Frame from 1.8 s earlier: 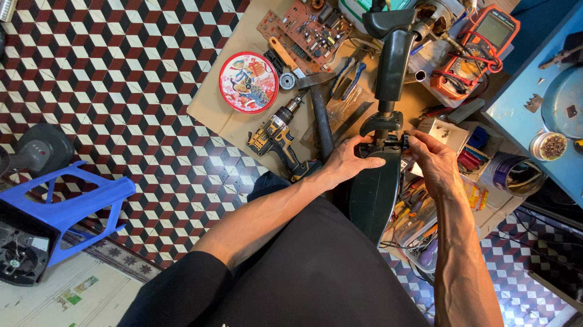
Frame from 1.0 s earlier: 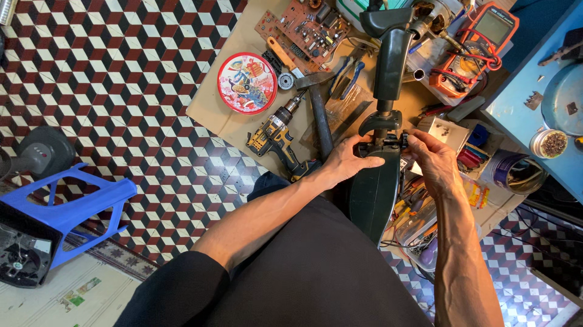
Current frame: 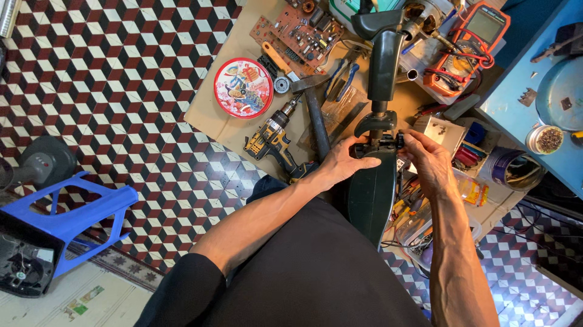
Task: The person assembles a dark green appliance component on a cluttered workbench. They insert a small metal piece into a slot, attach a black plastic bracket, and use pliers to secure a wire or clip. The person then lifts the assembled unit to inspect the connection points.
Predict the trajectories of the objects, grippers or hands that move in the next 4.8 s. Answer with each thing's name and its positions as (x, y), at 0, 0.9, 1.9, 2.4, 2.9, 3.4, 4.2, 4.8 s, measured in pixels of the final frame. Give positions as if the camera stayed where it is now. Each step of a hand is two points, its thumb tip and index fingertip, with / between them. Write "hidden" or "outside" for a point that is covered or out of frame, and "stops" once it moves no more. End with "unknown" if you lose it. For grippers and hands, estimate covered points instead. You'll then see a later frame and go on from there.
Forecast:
metal bolt with black knob: (398, 142) (397, 160) (395, 159) (396, 158) (397, 157) (396, 146) (388, 143) (388, 141)
left hand: (378, 164)/(365, 142) (387, 173)/(362, 144) (382, 141)/(375, 146) (378, 139)/(374, 143) (361, 137)/(366, 144) (361, 138)/(364, 146) (361, 134)/(367, 144) (362, 133)/(367, 142)
right hand: (407, 138)/(406, 132) (411, 170)/(412, 165) (403, 161)/(403, 159) (404, 161)/(405, 159) (405, 160)/(406, 158) (407, 146)/(402, 139) (397, 143)/(394, 140) (396, 142)/(394, 138)

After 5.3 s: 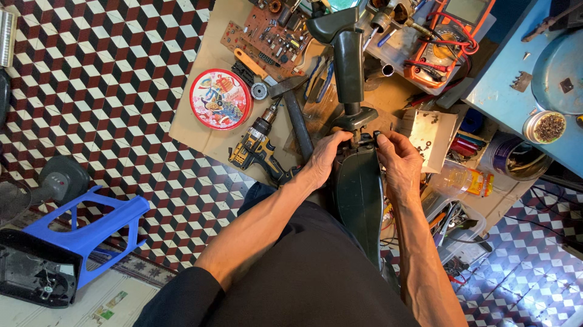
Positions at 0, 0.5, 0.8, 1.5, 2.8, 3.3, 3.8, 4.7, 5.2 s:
dark green fan stand: (359, 188) (358, 190) (369, 199) (388, 231) (411, 258) (384, 216) (348, 220) (29, 106) hidden
metal bolt with black knob: (374, 137) (374, 139) (399, 161) (390, 276) (398, 300) (420, 265) (354, 234) (38, 88) outside
left hand: (346, 132)/(354, 140) (346, 132)/(355, 140) (349, 148)/(348, 142) (382, 192)/(359, 167) (367, 193)/(364, 185) (338, 177)/(338, 166) (314, 168)/(314, 159) outside outside
right hand: (382, 139)/(382, 133) (382, 140)/(382, 134) (412, 167)/(410, 161) (401, 283)/(398, 274) (412, 296)/(407, 298) (429, 255)/(427, 253) (369, 232)/(359, 223) (77, 84)/(76, 91) outside

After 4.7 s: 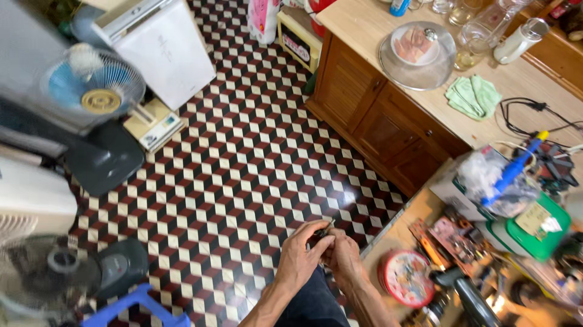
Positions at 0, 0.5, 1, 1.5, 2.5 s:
metal bolt with black knob: (323, 232) (313, 139) (335, 75) (298, 69) (340, 198)
wooden cabinet door: (347, 84) (347, 84) (343, 84) (314, 53) (338, 156)
left hand: (329, 238)/(326, 221) (312, 133)/(315, 140) (340, 67)/(338, 77) (305, 69)/(301, 67) (342, 198)/(345, 198)
right hand: (331, 231)/(320, 232) (372, 104)/(385, 107) (338, 122)/(350, 122) (309, 155)/(325, 149) (431, 211)/(431, 210)

